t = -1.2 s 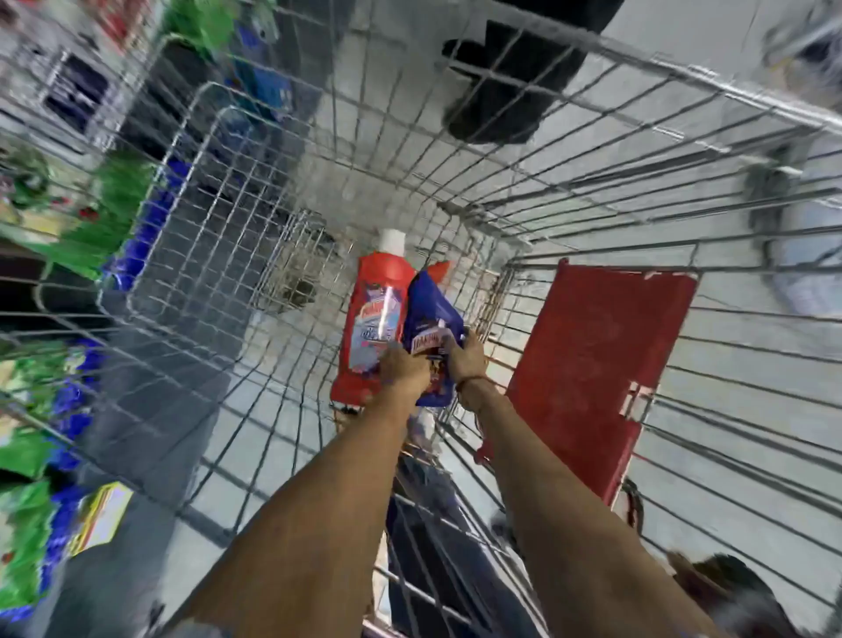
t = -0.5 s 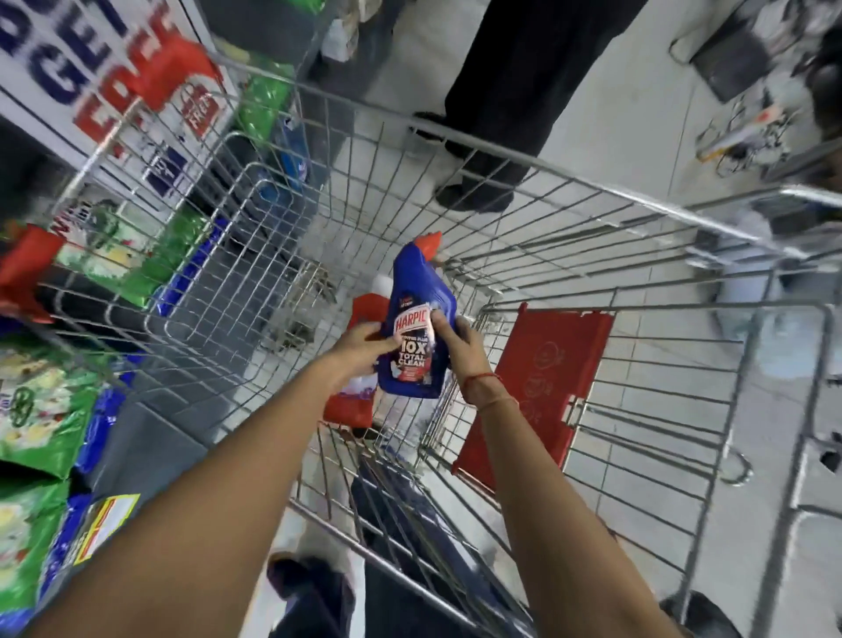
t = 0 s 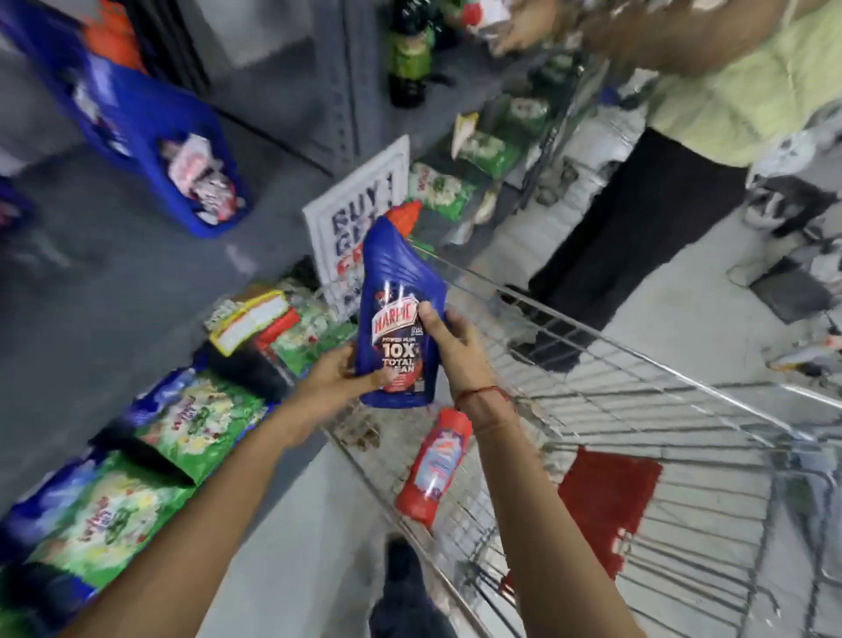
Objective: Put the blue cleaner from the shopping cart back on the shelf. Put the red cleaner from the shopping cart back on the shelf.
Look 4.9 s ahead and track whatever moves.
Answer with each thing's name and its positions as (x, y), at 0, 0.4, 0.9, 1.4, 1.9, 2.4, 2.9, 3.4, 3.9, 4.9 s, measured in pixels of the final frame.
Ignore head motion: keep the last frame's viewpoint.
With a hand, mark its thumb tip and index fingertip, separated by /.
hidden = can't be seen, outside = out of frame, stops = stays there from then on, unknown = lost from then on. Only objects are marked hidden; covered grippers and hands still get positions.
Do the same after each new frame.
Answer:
blue Harpic cleaner bottle: (399, 316) (175, 235) (54, 239) (100, 245) stops
red Harpic cleaner bottle: (435, 467) (435, 467) (435, 467) (435, 467) (435, 467) (439, 458) (441, 363) outside hidden hidden
left hand: (388, 381)/(391, 355) (191, 324)/(172, 301) (90, 307)/(48, 281) (130, 344)/(100, 330) (428, 412)/(427, 392) (429, 470)/(428, 449) (430, 391)/(422, 361) outside unknown
right hand: (418, 314)/(412, 316) (182, 238)/(169, 219) (54, 237)/(47, 208) (270, 297)/(272, 273) (452, 457)/(465, 455) (449, 462)/(455, 457) (453, 385)/(463, 360) (11, 477)/outside unknown

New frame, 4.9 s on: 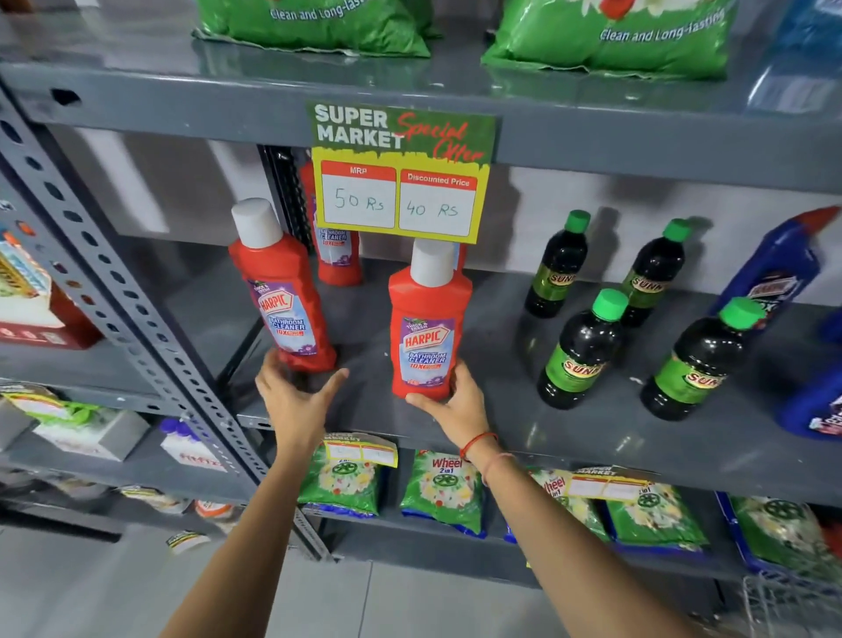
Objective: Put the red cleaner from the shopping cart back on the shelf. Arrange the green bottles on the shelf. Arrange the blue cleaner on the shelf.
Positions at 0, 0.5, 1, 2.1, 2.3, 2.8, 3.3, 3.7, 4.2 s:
blue Harpic cleaner bottle: (818, 401) (818, 401) (818, 401) (818, 401) (818, 401) (818, 401) (818, 401) (818, 401) (805, 378)
dark bottle with green cap and label: (697, 363) (697, 363) (697, 363) (697, 363) (697, 363) (691, 362) (688, 364) (675, 366) (675, 366)
left hand: (345, 372)/(285, 351) (338, 358)/(286, 344) (338, 362)/(284, 344) (528, 421)/(510, 389) (573, 425)/(527, 386) (584, 404)/(548, 374) (581, 404)/(540, 373) (667, 447)/(652, 439) (835, 444)/(773, 396)
right hand: (405, 396)/(433, 359) (407, 381)/(430, 346) (409, 382)/(427, 354) (665, 426)/(699, 418) (656, 424)/(710, 396) (647, 403)/(686, 375) (648, 408)/(683, 380) outside outside

